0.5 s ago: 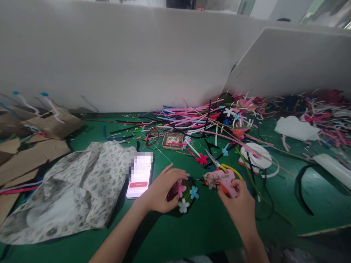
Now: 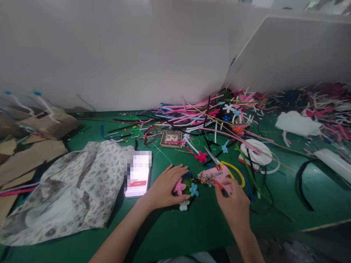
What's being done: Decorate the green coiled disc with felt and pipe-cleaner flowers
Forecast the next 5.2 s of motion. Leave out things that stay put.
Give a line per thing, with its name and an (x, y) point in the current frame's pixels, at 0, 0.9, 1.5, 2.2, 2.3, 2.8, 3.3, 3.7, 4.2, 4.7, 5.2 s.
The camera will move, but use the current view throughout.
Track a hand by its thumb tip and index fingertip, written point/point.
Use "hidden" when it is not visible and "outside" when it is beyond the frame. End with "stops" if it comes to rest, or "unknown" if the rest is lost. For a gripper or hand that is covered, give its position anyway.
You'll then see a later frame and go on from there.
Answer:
pink hot glue gun: (219, 177) (218, 176) (217, 176) (218, 176) (219, 176) (241, 152) (242, 156) stops
right hand: (218, 184)/(223, 183) (220, 185)/(222, 182) (218, 185)/(221, 184) (217, 183)/(222, 180) (217, 184)/(223, 182) (241, 154)/(244, 153) (172, 137)/(174, 133) (170, 139)/(170, 134) (194, 171)/(195, 174) (196, 181)/(191, 181) (199, 185)/(193, 178)

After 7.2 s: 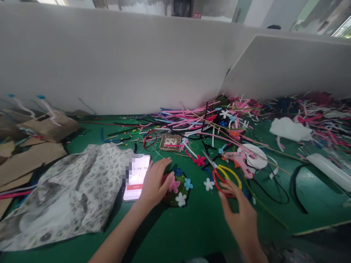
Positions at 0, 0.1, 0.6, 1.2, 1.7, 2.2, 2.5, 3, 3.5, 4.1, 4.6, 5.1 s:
green coiled disc with flowers: (175, 190) (175, 190) (174, 189) (182, 171) (179, 182) (184, 184) (184, 185) (183, 181) (179, 177) stops
pink hot glue gun: (240, 160) (240, 160) (240, 160) (240, 160) (240, 160) (240, 160) (239, 159) (254, 159) (243, 168) (244, 179) (237, 184) (216, 182)
small light blue flower: (222, 150) (222, 150) (222, 150) (222, 150) (222, 150) (222, 150) (222, 150) (234, 147) (217, 160) (206, 151) (185, 149) (185, 149)
left hand: (172, 173)/(173, 162) (167, 169)/(169, 160) (163, 169)/(168, 164) (159, 167)/(148, 151) (165, 171)/(164, 154) (178, 181)/(183, 175) (180, 183)/(180, 178) (186, 182)/(189, 174) (202, 166)/(203, 163) (211, 150)/(208, 153) (182, 163)/(182, 158) (179, 190)/(179, 165)
right hand: (222, 194)/(223, 184) (206, 194)/(205, 181) (187, 183)/(185, 168) (194, 174)/(198, 164) (182, 183)/(172, 175) (241, 163)/(247, 160) (239, 162)/(242, 159) (257, 164)/(263, 159) (248, 178)/(253, 168) (249, 191)/(253, 181) (243, 192)/(248, 183) (215, 189)/(225, 175)

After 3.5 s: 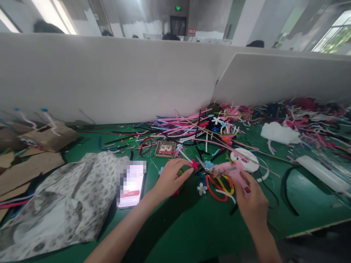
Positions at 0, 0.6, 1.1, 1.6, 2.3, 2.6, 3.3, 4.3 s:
pink hot glue gun: (231, 172) (233, 182) (228, 188) (208, 186) stops
small light blue flower: (209, 165) (199, 156) (180, 155) stops
left hand: (192, 170)/(193, 168) (201, 155)/(199, 158) (174, 168)/(176, 164) (172, 195)/(172, 171) (175, 195)/(173, 171) (175, 196)/(175, 173) (174, 195)/(175, 174) (178, 191)/(175, 175)
right hand: (236, 181)/(241, 171) (238, 194)/(242, 183) (233, 196)/(239, 187) (207, 194)/(216, 179) (209, 197)/(211, 182) stops

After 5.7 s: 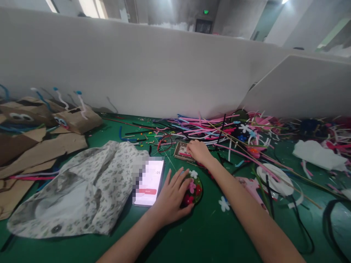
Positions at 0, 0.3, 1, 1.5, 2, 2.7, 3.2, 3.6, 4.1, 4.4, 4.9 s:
right hand: (187, 152)/(187, 147) (188, 151)/(189, 146) (203, 205)/(199, 204) (208, 202)/(199, 197) (207, 208)/(198, 199) (215, 202)/(208, 201) (226, 219)/(213, 212) (280, 198)/(275, 177) (233, 248)/(228, 227) (246, 213)/(266, 186) outside

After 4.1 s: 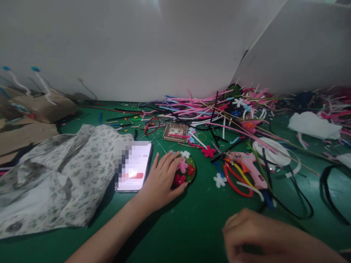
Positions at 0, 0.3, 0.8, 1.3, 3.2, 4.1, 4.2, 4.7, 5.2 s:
green coiled disc with flowers: (184, 170) (184, 170) (183, 171) (182, 170) (177, 170) (180, 170) (181, 170) (182, 170) (197, 187)
left hand: (184, 181)/(185, 159) (184, 181)/(185, 159) (183, 182)/(185, 159) (192, 206)/(202, 176) (143, 253)/(180, 237) (159, 183)/(167, 160) (175, 179)/(183, 159) (187, 177)/(188, 158) (210, 243)/(239, 211)
right hand: (229, 222)/(223, 202) (242, 184)/(264, 148) outside outside/(181, 246) (180, 176)/(175, 165) (255, 180)/(244, 167) (231, 183)/(223, 167) (203, 181)/(203, 187) outside

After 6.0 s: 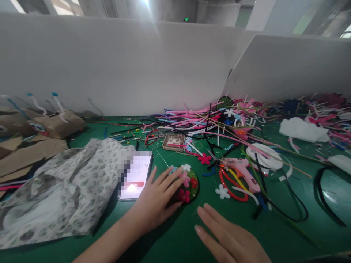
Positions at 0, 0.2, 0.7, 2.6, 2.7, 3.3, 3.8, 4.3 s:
left hand: (178, 202)/(190, 180) (176, 210)/(196, 193) (190, 231)/(201, 224) (139, 218)/(168, 227) unknown
right hand: (219, 242)/(199, 230) (223, 218)/(206, 208) (195, 217)/(192, 198) (217, 184)/(209, 173) (220, 179)/(212, 166) (181, 178)/(179, 178) (182, 180)/(177, 175) (183, 176)/(182, 174)

